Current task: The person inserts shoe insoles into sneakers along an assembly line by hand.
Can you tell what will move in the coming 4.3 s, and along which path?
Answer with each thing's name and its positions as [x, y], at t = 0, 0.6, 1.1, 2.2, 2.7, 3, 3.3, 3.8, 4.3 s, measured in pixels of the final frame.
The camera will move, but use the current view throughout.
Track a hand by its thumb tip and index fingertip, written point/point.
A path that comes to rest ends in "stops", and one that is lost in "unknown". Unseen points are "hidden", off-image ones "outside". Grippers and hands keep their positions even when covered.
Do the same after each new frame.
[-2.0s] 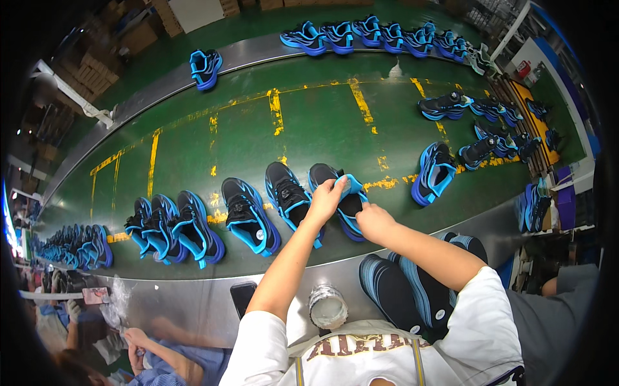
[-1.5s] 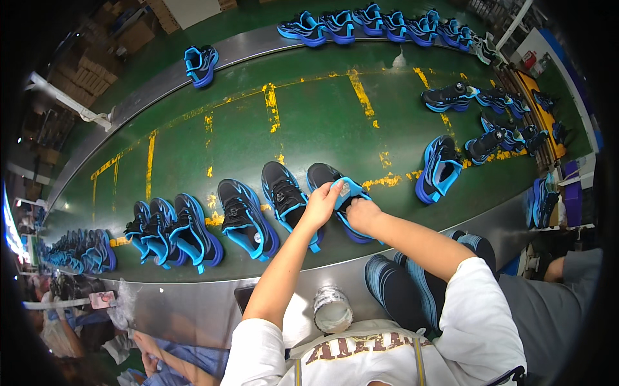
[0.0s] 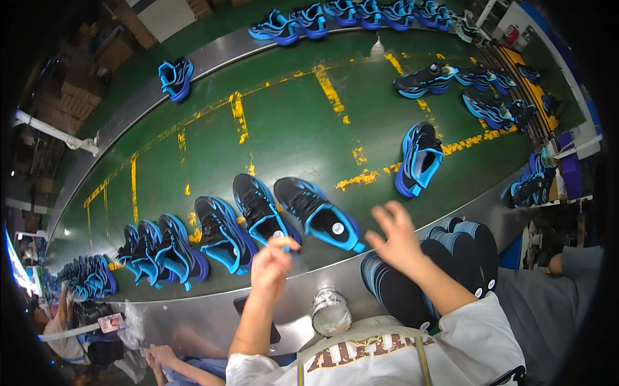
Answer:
black and blue sneaker: [419, 159] [352, 188] [351, 190] [350, 184] [351, 184] [355, 181] stops
black insole with blue underside: hidden [405, 295] [404, 284] [362, 185] [364, 189] [364, 187] hidden hidden hidden
left hand: [284, 260]/[283, 267] [351, 316]/[350, 305] [264, 318]/[248, 317] [344, 162]/[336, 157] [352, 163]/[345, 158] [357, 161]/[352, 158] [353, 160]/[347, 158] stops
right hand: [371, 237]/[377, 211] [372, 222]/[370, 206] [402, 317]/[414, 298] [374, 200]/[372, 197] [372, 206]/[374, 195] [365, 196]/[366, 195] [362, 195]/[361, 191] [360, 193]/[362, 193] [376, 207]/[368, 199]

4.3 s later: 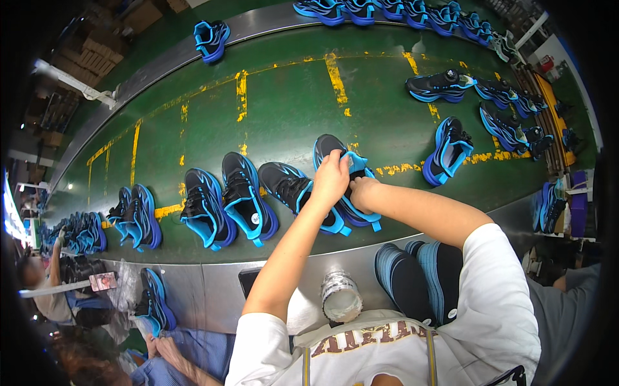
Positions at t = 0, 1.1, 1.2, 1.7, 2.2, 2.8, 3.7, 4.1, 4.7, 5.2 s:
black and blue sneaker: [447, 152] [447, 152] [447, 152] [447, 152] [447, 152] [447, 152] [430, 160] [412, 177] [403, 175] [402, 172]
black insole with blue underside: hidden hidden hidden [355, 192] [369, 191] stops
black insole with blue underside: hidden hidden hidden hidden hidden [499, 265] [516, 233] [433, 185] [425, 178] [426, 176]
left hand: [347, 158]/[340, 152] [363, 174]/[355, 162] [364, 172]/[356, 161] [339, 156]/[327, 145] [353, 200]/[353, 191] [337, 173]/[335, 158] [430, 142]/[422, 128] [413, 153]/[398, 157] [406, 153]/[395, 150] [404, 156]/[397, 155]
right hand: [366, 207]/[360, 197] [336, 190]/[332, 180] [336, 190]/[332, 180] [360, 230]/[369, 212] [383, 248]/[379, 238] [431, 248]/[436, 229] [505, 247]/[505, 247] [429, 197]/[430, 198] [417, 204]/[417, 202] [401, 183]/[403, 183]

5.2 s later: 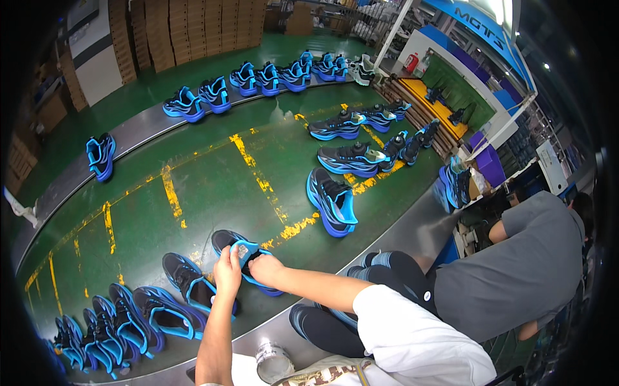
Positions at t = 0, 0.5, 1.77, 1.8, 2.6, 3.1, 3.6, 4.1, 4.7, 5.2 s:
black and blue sneaker: [247, 261] [244, 267] [248, 258] [248, 256] [225, 255] stops
black and blue sneaker: [331, 202] [331, 202] [331, 202] [332, 205] [282, 238] [282, 238] [277, 240] [278, 239] stops
black insole with blue underside: [253, 262] [248, 270] [244, 254] stops
black insole with blue underside: hidden hidden [350, 323] [350, 323] [345, 316] [372, 258] [301, 249] [283, 247] [286, 242] [288, 243]
left hand: [235, 249]/[232, 249] [232, 255]/[229, 253] [223, 252]/[220, 245] [222, 250]/[219, 244] [265, 241]/[258, 242] [243, 235]/[242, 220] [274, 214]/[266, 222] [282, 232]/[268, 220] [277, 220]/[274, 234] [281, 221]/[274, 236]
right hand: [253, 270]/[256, 268] [258, 276]/[252, 270] [337, 238]/[343, 220] [344, 229]/[352, 209] [355, 343]/[360, 322] [387, 285]/[388, 266] [321, 263]/[323, 260] [299, 259]/[299, 257] [293, 251]/[294, 246] [294, 252]/[295, 251]

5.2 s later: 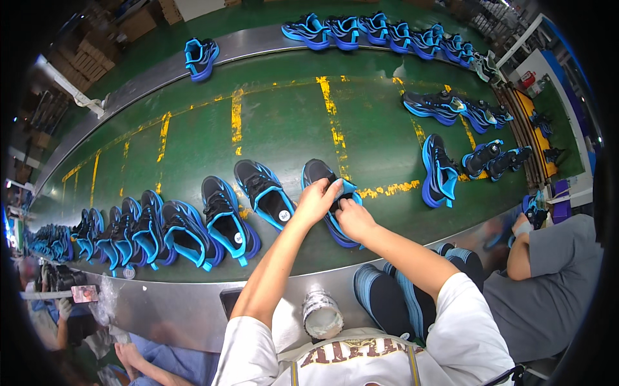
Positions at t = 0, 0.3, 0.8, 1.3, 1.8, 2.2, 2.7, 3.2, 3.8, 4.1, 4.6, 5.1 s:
black and blue sneaker: [439, 171] [439, 171] [439, 171] [439, 171] [439, 171] [439, 171] [439, 171] [439, 171] [439, 171] [436, 169] [399, 201] [399, 201]
black insole with blue underside: [339, 207] [339, 205] [340, 207] hidden hidden hidden [344, 214] [343, 214] [349, 215] stops
left hand: [339, 182]/[326, 195] [335, 183]/[325, 188] [335, 183]/[327, 192] [346, 200]/[336, 189] [353, 205]/[342, 192] [353, 204]/[342, 190] [337, 181]/[322, 174] [334, 204]/[330, 195] [357, 292]/[348, 293] [375, 311]/[375, 303] [301, 293]/[290, 285] [267, 277]/[251, 272]
right hand: [340, 219]/[342, 218] [338, 218]/[340, 216] [342, 225]/[340, 219] [329, 219]/[325, 213] [328, 216]/[324, 210] [327, 215]/[323, 211] [360, 248]/[365, 239] [356, 250]/[359, 243] [396, 239]/[401, 220] [428, 193]/[431, 187] [416, 253]/[416, 238] [440, 291]/[455, 273]

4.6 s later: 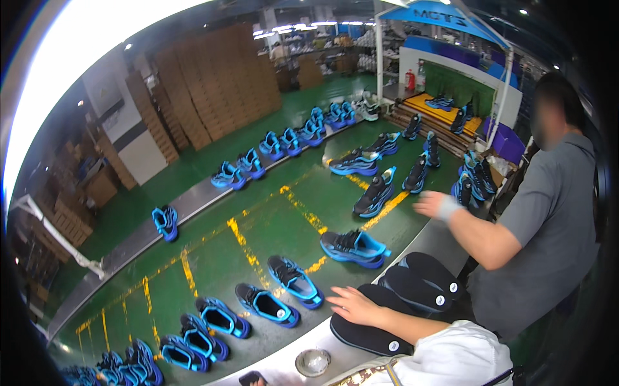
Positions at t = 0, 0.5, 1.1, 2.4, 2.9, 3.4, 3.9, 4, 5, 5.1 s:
black and blue sneaker: [295, 282] [295, 282] [293, 281] [301, 284] [300, 284] [302, 284] [305, 284] [307, 280] stops
black insole with blue underside: [392, 304] [388, 305] [371, 267] [306, 284] [303, 283] [307, 285] hidden hidden [311, 270] [311, 270]
left hand: [263, 371]/[250, 367] [241, 369]/[229, 369] [296, 278]/[281, 264] [293, 274]/[286, 275] [287, 276]/[285, 276] [294, 276]/[291, 278] [294, 276]/[287, 275] [292, 273]/[285, 268] [300, 282]/[296, 275] [301, 280]/[298, 274]
right hand: [334, 310]/[328, 300] [388, 325]/[395, 303] [389, 287]/[391, 280] [325, 298]/[327, 293] [313, 293]/[314, 292] [317, 290]/[318, 290] [323, 292]/[319, 291] [323, 292]/[322, 292] [347, 309]/[337, 295] [358, 308]/[349, 292]

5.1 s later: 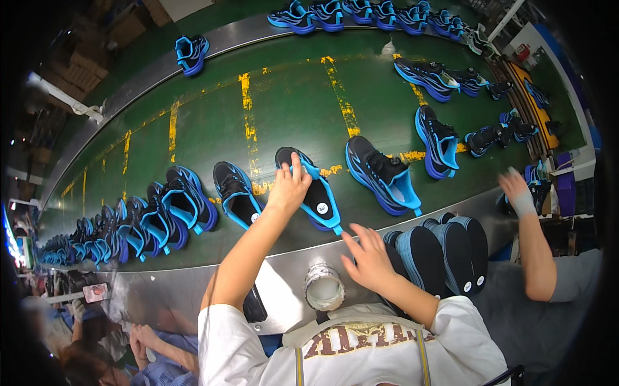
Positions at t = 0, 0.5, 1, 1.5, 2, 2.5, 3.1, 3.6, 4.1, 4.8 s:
black and blue sneaker: [382, 176] [382, 176] [368, 176] [349, 177] [353, 178] [351, 179] [353, 184] [352, 180] stops
black insole with blue underside: [391, 262] [390, 271] [408, 169] [361, 179] [363, 182] [359, 181] [360, 188] hidden hidden [366, 185]
left hand: [298, 183]/[298, 175] [326, 142]/[324, 140] [369, 156]/[363, 140] [351, 153]/[340, 165] [353, 156]/[342, 153] [352, 158]/[345, 167] [352, 165]/[344, 172] [361, 165]/[348, 158] [371, 177]/[364, 163] [355, 164]/[352, 149]
right hand: [346, 259]/[347, 234] [390, 307]/[406, 281] [417, 201]/[420, 195] [371, 193]/[370, 191] [372, 208]/[374, 197] [362, 194]/[365, 195] [376, 208]/[369, 199] [359, 195]/[352, 184] [344, 193]/[338, 185] [382, 214]/[379, 209]

